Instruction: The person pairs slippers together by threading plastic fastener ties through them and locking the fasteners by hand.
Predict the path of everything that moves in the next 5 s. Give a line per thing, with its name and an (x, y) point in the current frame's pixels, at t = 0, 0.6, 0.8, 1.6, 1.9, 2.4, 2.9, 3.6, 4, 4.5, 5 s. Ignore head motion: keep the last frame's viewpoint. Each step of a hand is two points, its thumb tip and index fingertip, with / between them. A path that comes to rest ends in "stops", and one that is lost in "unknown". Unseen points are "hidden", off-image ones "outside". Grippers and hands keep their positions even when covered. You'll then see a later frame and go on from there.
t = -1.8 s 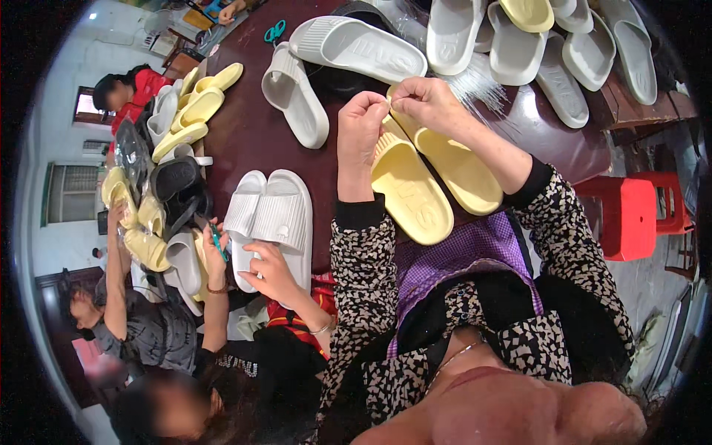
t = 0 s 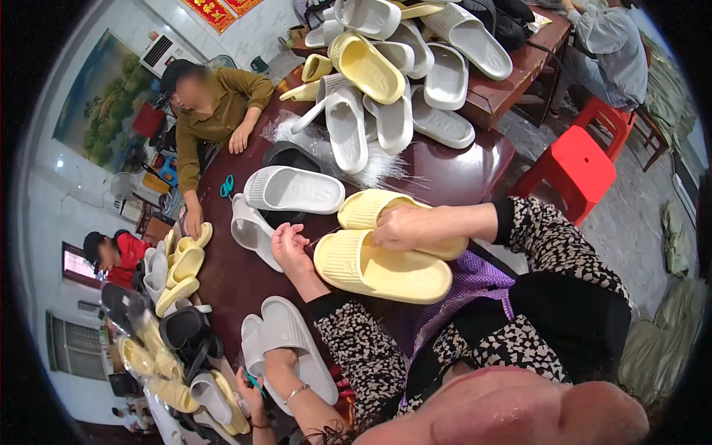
yellow slipper: (380, 268) (424, 113) (427, 87) (402, 39) (407, 34) (410, 45) (412, 38) stops
yellow slipper: (389, 211) (464, 75) (467, 61) (453, 31) (457, 19) (443, 29) (454, 35) stops
light grey slipper: (254, 231) (254, 231) (254, 231) (254, 231) (254, 231) (254, 231) (243, 255) (255, 250) (254, 253) (310, 264) (332, 254)
light grey slipper: (295, 190) (295, 190) (295, 190) (295, 190) (295, 190) (295, 190) (295, 190) (285, 216) (294, 226) (353, 231) (352, 212)
left hand: (288, 228)/(287, 224) (293, 225)/(292, 222) (290, 228)/(291, 224) (296, 224)/(297, 222) (296, 226)/(298, 223) (292, 239)/(291, 238) (270, 232)/(242, 241) (265, 223)/(249, 220) (274, 238)/(245, 231) (338, 231)/(305, 229) (280, 254)/(277, 252)
right hand: (383, 245)/(375, 245) (448, 97)/(441, 91) (445, 69)/(442, 65) (424, 28)/(421, 22) (418, 18)/(419, 19) (427, 59)/(405, 42) (362, 165)/(341, 156) (357, 204)/(347, 203) (357, 209)/(346, 209) (351, 226)/(338, 215) (348, 219)/(338, 204)

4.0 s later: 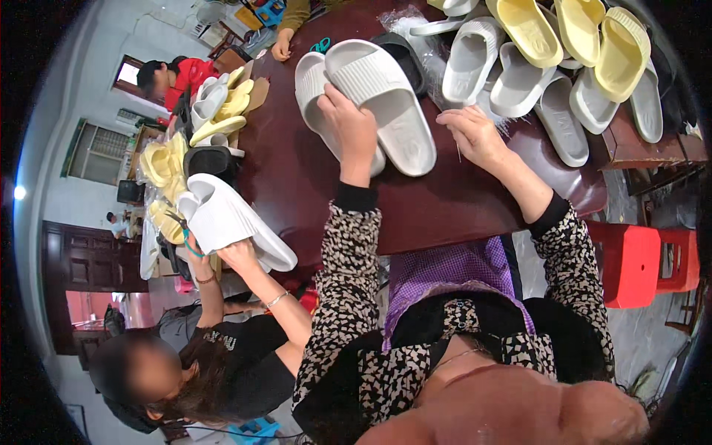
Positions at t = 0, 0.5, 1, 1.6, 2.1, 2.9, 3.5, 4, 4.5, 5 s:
light grey slipper: (325, 111) (376, 148) (400, 151) (426, 143) (491, 105) hidden hidden hidden hidden hidden
light grey slipper: (383, 106) (438, 141) (447, 124) (459, 108) (522, 60) hidden hidden hidden hidden hidden
left hand: (354, 107)/(328, 87) (421, 135)/(389, 114) (349, 125)/(346, 121) (375, 113)/(376, 110) (379, 112)/(383, 110) (381, 112)/(384, 111) (378, 115)/(381, 114) (371, 122)/(374, 121) (375, 119)/(379, 119) unknown
right hand: (452, 127)/(443, 121) (436, 138)/(430, 121) (437, 130)/(436, 111) (434, 121)/(443, 112) (503, 80)/(512, 73) (609, 21)/(607, 7) (608, 23)/(606, 5) (519, 102)/(519, 93) (501, 130)/(508, 126) (500, 128)/(506, 125)

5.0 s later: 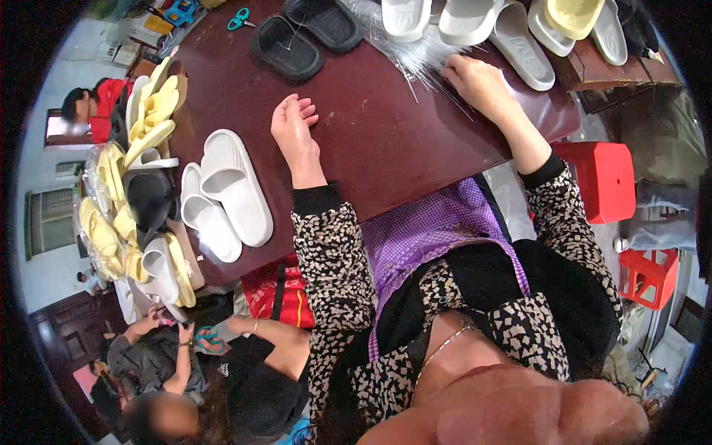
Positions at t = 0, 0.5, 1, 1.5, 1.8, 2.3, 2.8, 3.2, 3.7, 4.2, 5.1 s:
white slipper: (208, 215) (208, 215) (208, 215) (208, 215) (208, 215) (208, 215) (208, 215) (208, 215) (208, 215) (208, 215) (236, 211)
white slipper: (237, 187) (237, 187) (237, 187) (237, 187) (237, 187) (237, 187) (237, 187) (237, 187) (237, 187) (237, 187) (276, 171)
clear plastic fastener tie: hidden hidden hidden (494, 131) (503, 158) (512, 162) (446, 166) (476, 189) (495, 213) (494, 153) (471, 177)
right hand: (445, 72)/(452, 68) (443, 85)/(449, 80) (480, 105)/(471, 93) (505, 132)/(496, 124) (530, 170)/(524, 164) (554, 141)/(532, 107) (459, 159)/(449, 156) (538, 166)/(533, 170) (594, 174)/(585, 181) (486, 173)/(480, 181) (496, 173)/(486, 177)

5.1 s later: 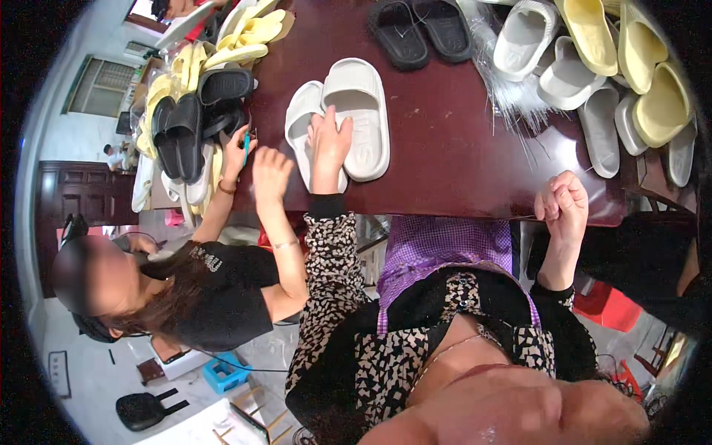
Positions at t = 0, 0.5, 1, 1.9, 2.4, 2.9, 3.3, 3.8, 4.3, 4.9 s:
white slipper: (307, 133) (348, 135) (387, 125) (392, 118) stops
white slipper: (358, 119) (406, 124) (451, 133) (449, 125) stops
clear plastic fastener tie: (547, 184) (544, 185) (542, 182) (521, 188) (503, 170) (497, 184) (479, 180) (464, 138) (482, 105) (469, 93)
left hand: (348, 121)/(332, 108) (392, 123)/(377, 110) (437, 132)/(425, 114) (464, 199)/(467, 192) (449, 174)/(451, 169) (438, 178)/(441, 174) (428, 178)/(430, 173) (424, 156)/(419, 154) (417, 134)/(412, 134) (403, 123)/(403, 121)
right hand: (568, 188)/(557, 190) (568, 191)/(557, 192) (563, 188)/(552, 188) (554, 152)/(546, 155) (513, 151)/(505, 145) (509, 150)/(503, 147) (487, 140)/(482, 136) (475, 125)/(471, 114) (488, 89)/(486, 81) (466, 67)/(466, 69)

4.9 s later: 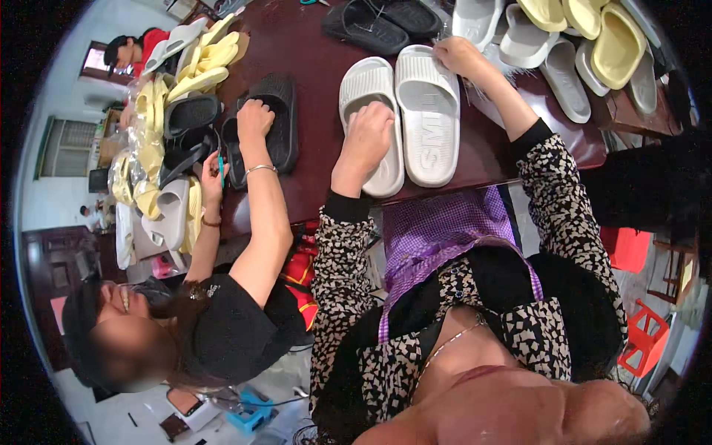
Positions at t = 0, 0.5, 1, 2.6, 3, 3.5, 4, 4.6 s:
clear plastic fastener tie: (447, 78) (425, 62) (372, 67) (373, 50) (394, 46) (396, 29) (413, 37) (412, 40)
left hand: (390, 120)/(389, 117) (387, 111)/(385, 110) (387, 109)/(386, 108) (382, 115)/(386, 111) (381, 122)/(385, 116) (386, 125)/(386, 118) (399, 133)/(398, 121) (377, 125)/(380, 119)
right hand: (437, 53)/(438, 55) (420, 42)/(417, 36) (376, 62)/(374, 60) (374, 39)/(372, 37) (398, 40)/(397, 39) (402, 34)/(402, 34) (413, 33)/(412, 33) (412, 32)/(411, 32)

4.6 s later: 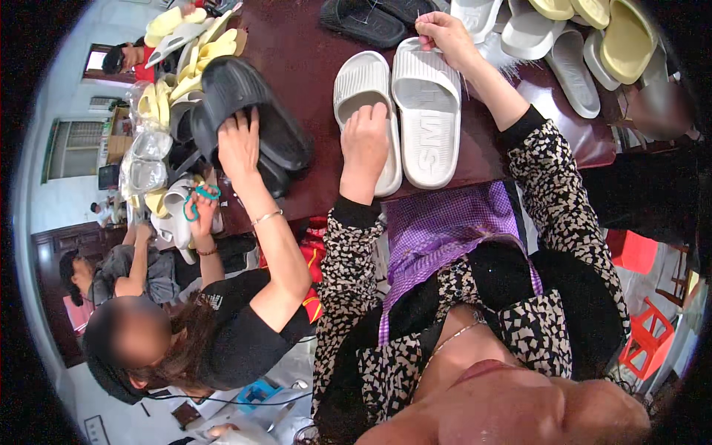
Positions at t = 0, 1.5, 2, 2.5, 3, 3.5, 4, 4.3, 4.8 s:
clear plastic fastener tie: (416, 33) (361, 60) (366, 51) (376, 51) (396, 56) (399, 59) (398, 60) (397, 60) (391, 63)
left hand: (380, 120)/(383, 114) (379, 102)/(381, 97) (376, 101)/(376, 95) (382, 67)/(384, 58) (387, 60)/(389, 63) (391, 59)/(392, 61) (390, 59)/(389, 59) (388, 61)/(389, 62) (386, 65)/(387, 65)
right hand: (416, 25)/(415, 25) (370, 62)/(370, 62) (366, 39)/(365, 40) (381, 52)/(380, 52) (410, 60)/(409, 57) (415, 63)/(412, 59) (413, 65)/(412, 61) (412, 66)/(410, 61) (407, 66)/(405, 61)

